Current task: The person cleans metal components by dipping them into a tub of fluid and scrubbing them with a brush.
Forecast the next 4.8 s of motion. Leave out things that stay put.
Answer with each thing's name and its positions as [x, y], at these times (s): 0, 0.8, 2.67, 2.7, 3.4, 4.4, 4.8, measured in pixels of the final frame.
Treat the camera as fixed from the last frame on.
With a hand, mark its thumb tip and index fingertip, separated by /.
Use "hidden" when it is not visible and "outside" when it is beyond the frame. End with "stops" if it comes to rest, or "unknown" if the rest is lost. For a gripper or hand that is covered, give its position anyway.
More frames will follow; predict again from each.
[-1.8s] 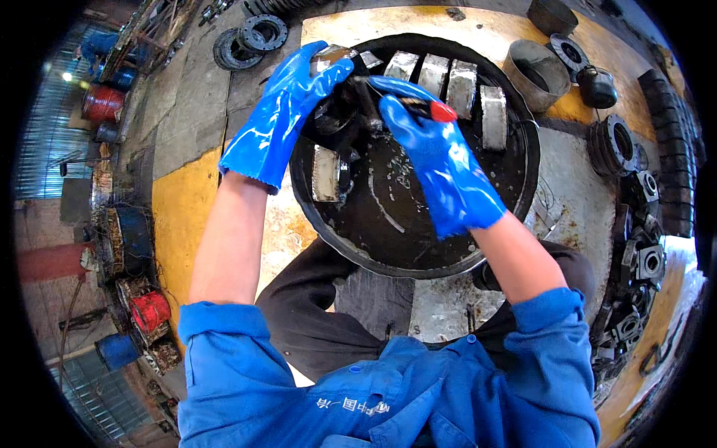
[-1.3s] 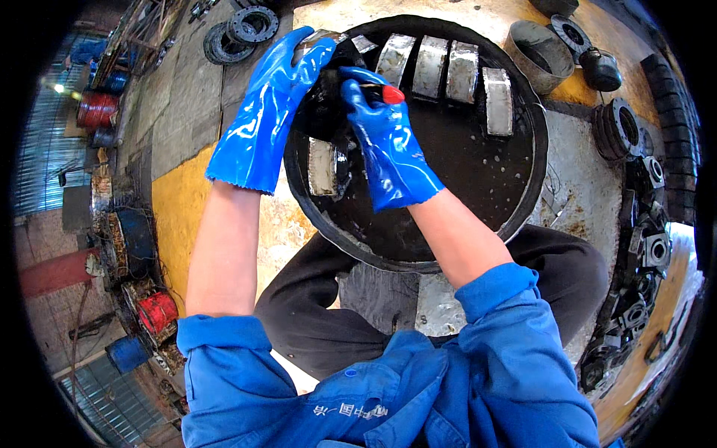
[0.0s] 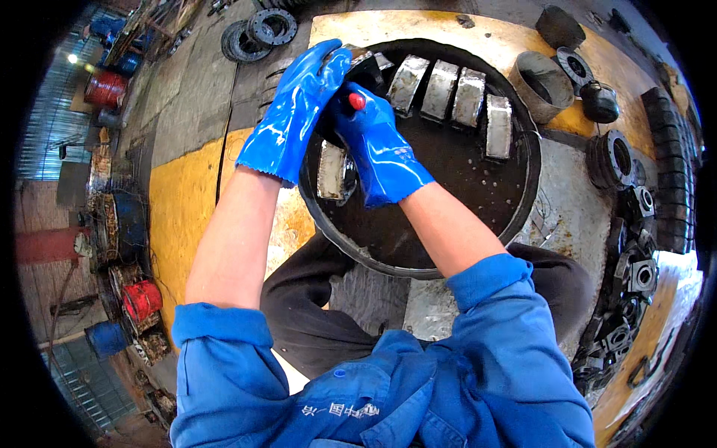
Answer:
brush with red-tipped handle: [348, 101] [375, 96] [380, 102] [378, 107] [387, 102] [393, 100] [377, 108]
dark oily metal bearing housing: [339, 92] [344, 99] [344, 104] [343, 105] [343, 103] [354, 102] [351, 98]
left hand: [345, 58]/[333, 45] [364, 69]/[332, 44] [361, 63]/[329, 42] [360, 63]/[329, 43] [356, 63]/[326, 45] [380, 74]/[343, 43] [366, 65]/[335, 46]
right hand: [331, 106]/[335, 92] [361, 92]/[357, 81] [367, 107]/[361, 97] [363, 113]/[355, 101] [373, 99]/[363, 83] [376, 98]/[381, 98] [366, 104]/[367, 93]

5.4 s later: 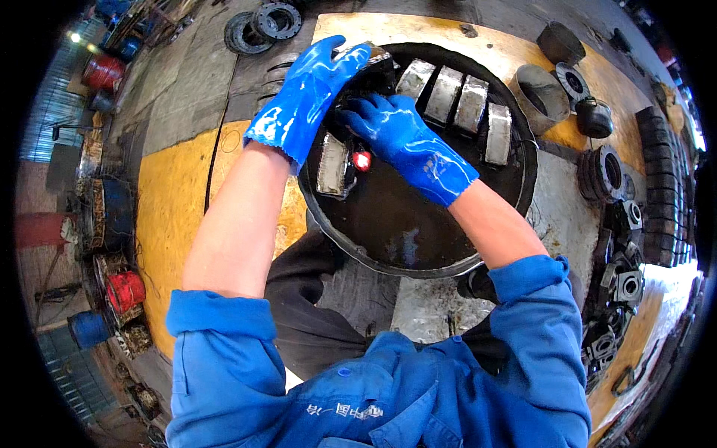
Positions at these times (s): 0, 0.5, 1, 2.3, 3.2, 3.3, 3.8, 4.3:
brush with red-tipped handle: [355, 141] [359, 84] [361, 94] [375, 110] [381, 100] [386, 94] [357, 108] [484, 87]
right hand: [367, 128]/[346, 112] [345, 100]/[346, 86] [355, 102]/[351, 88] [366, 113]/[360, 103] [378, 96]/[376, 84] [374, 92]/[371, 79] [368, 118]/[358, 108] [482, 76]/[477, 75]

